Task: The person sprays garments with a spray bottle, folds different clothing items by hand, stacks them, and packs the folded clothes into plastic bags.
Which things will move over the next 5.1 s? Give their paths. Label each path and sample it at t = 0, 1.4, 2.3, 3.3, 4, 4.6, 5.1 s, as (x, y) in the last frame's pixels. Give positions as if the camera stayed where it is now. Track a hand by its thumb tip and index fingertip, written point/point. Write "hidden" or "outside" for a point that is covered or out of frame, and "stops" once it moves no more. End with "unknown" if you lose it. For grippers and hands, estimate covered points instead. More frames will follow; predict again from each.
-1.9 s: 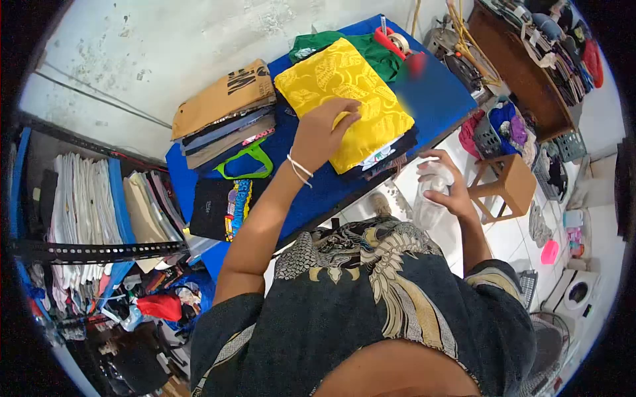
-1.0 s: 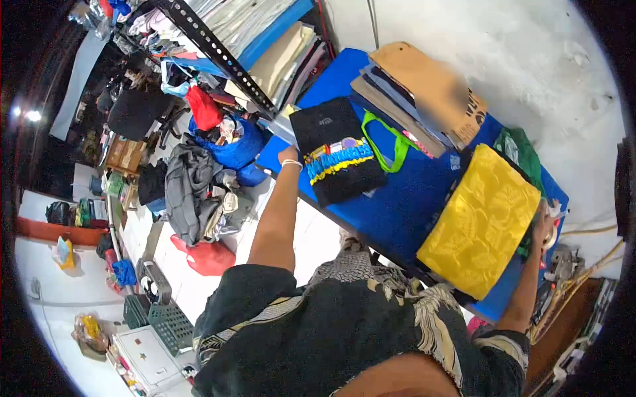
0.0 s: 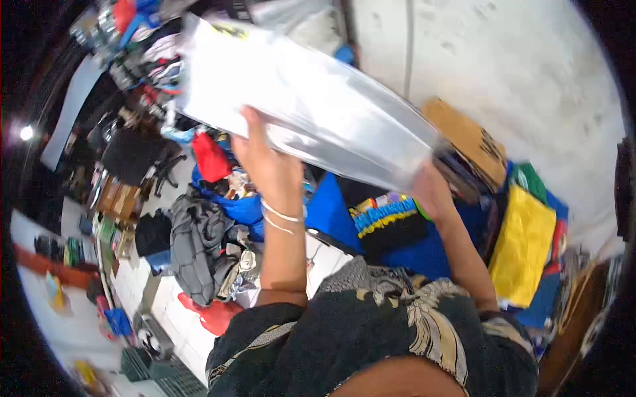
pack of clear plastic bags: (303, 104) (344, 205) (441, 185) (454, 126) (453, 134) (447, 132) (403, 212)
single clear plastic bag: hidden (425, 193) (473, 154) (466, 86) (455, 108) (452, 93) (460, 72)
left hand: (254, 106)/(251, 94) (382, 197)/(390, 180) (397, 205)/(398, 184) (406, 172)/(397, 149) (412, 162)/(393, 123) (419, 141)/(384, 88) (426, 136)/(381, 77)
right hand: (426, 160)/(415, 157) (426, 207)/(408, 192) (464, 166)/(464, 150) outside (453, 39)/(423, 6) outside outside

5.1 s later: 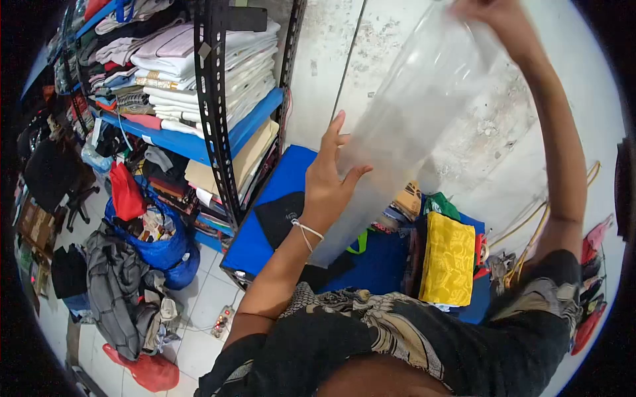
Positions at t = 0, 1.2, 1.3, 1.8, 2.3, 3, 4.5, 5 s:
single clear plastic bag: (407, 114) (520, 254) (519, 282) (539, 327) (532, 353) (512, 351) (393, 343) (386, 342)
left hand: (370, 166)/(340, 116) (520, 232)/(514, 229) (527, 260)/(517, 259) (546, 329)/(542, 326) (556, 328)/(553, 324) (516, 345)/(514, 346) (371, 340)/(373, 341) (366, 325)/(367, 330)
right hand: (450, 36)/(448, 24) (527, 259)/(530, 249) (533, 272)/(531, 268) (528, 339)/(541, 319) (536, 343)/(546, 333) (531, 326)/(525, 328) (415, 346)/(415, 347) (411, 328)/(410, 331)

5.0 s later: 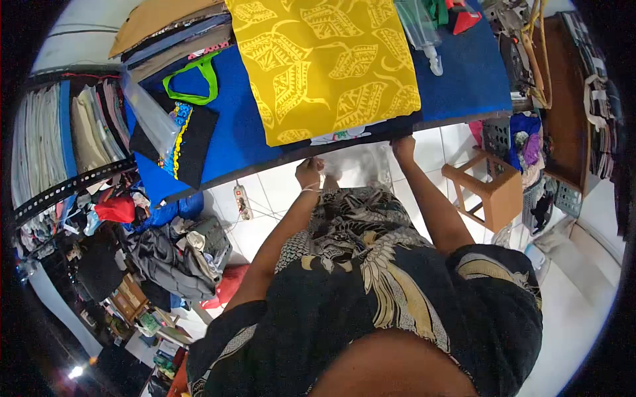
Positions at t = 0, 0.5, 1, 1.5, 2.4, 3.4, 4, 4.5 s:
single clear plastic bag: (356, 166) (352, 164) (354, 162) (360, 164) (354, 160) (354, 206) (354, 186) (326, 136)
left hand: (314, 156)/(319, 162) (317, 169)/(311, 177) (307, 157)/(311, 158) (293, 134)/(279, 127) (297, 146)/(300, 126) (292, 160)/(287, 161) (282, 115)/(280, 117) (272, 80)/(267, 79)
right hand: (390, 131)/(391, 134) (386, 158)/(401, 164) (391, 137)/(394, 139) (408, 105)/(413, 103) (415, 123)/(413, 107) (405, 150)/(408, 151) (382, 97)/(391, 98) (373, 51)/(387, 45)

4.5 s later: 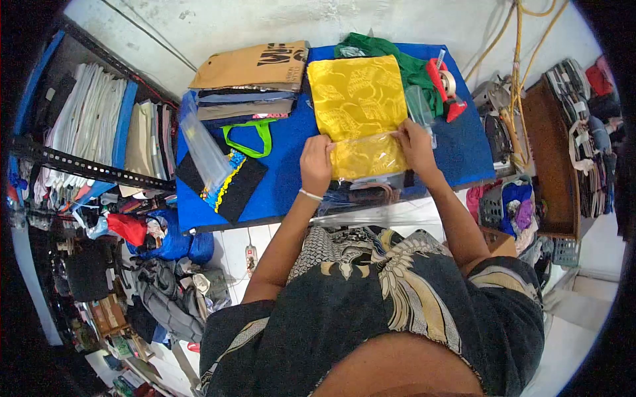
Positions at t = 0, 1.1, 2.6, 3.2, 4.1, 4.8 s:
single clear plastic bag: (368, 179) (374, 169) (378, 174) (374, 157) (371, 147) (366, 140)
stack of folded clothes with yellow patterned cloth: (360, 119) (369, 122) (370, 134) (366, 125) (360, 116) (360, 116)
left hand: (332, 145)/(329, 143) (334, 157)/(334, 161) (327, 157)/(328, 144) (350, 87)/(341, 70) (334, 111)/(329, 112) (321, 107)/(317, 108)
right hand: (394, 134)/(402, 130) (407, 132)/(405, 131) (403, 136)/(398, 133) (353, 74)/(358, 59) (380, 100)/(385, 101) (387, 88)/(391, 88)

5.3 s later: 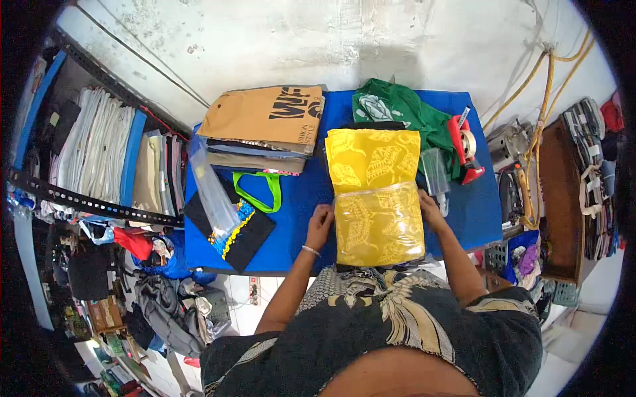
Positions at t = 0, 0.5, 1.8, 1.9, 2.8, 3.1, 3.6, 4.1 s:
single clear plastic bag: (379, 226) (380, 223) hidden hidden hidden hidden (330, 260) (459, 239)
stack of folded clothes with yellow patterned cloth: (376, 197) (374, 194) (392, 251) (392, 258) (386, 242) (388, 245) (393, 254) (383, 269)
left hand: (333, 212)/(332, 213) (333, 190)/(338, 191) (341, 229)/(335, 182) (342, 239)/(342, 189) (364, 195)/(359, 190) (361, 193)/(357, 188) (363, 202)/(358, 196) (348, 224)/(350, 224)
right hand: (414, 194)/(411, 198) (410, 171)/(402, 175) (448, 242)/(424, 209) (488, 239)/(457, 228) (379, 196)/(374, 190) (390, 189)/(385, 187) (397, 207)/(401, 202) (418, 210)/(404, 196)

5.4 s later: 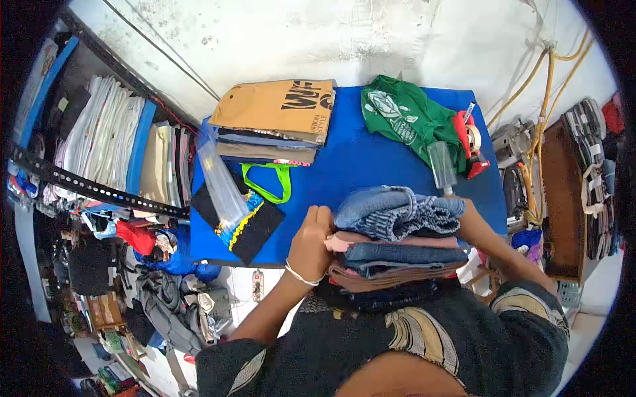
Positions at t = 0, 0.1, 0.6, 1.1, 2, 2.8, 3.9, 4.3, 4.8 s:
single clear plastic bag: hidden hidden (378, 201) (395, 202) (456, 227) (389, 238) (392, 238) (395, 253) (400, 257)
stack of folded clothes with yellow patterned cloth: (396, 248) (394, 249) (405, 257) (403, 255) (390, 231) (395, 223) (395, 219) (398, 232) (394, 231)
left hand: (342, 237)/(333, 221) (340, 240)/(328, 222) (332, 258)/(332, 257) (339, 279)/(332, 284) (321, 276)/(321, 258) (281, 219)/(263, 227) (345, 121)/(342, 120) (350, 133)/(341, 126) (300, 268)/(290, 264)
right hand: (438, 221)/(436, 209) (442, 231)/(432, 213) (470, 239)/(454, 231) (459, 267)/(450, 254) (448, 263)/(438, 247) (489, 203)/(495, 212) (410, 180)/(361, 136) (456, 187)/(423, 159) (501, 241)/(499, 235)

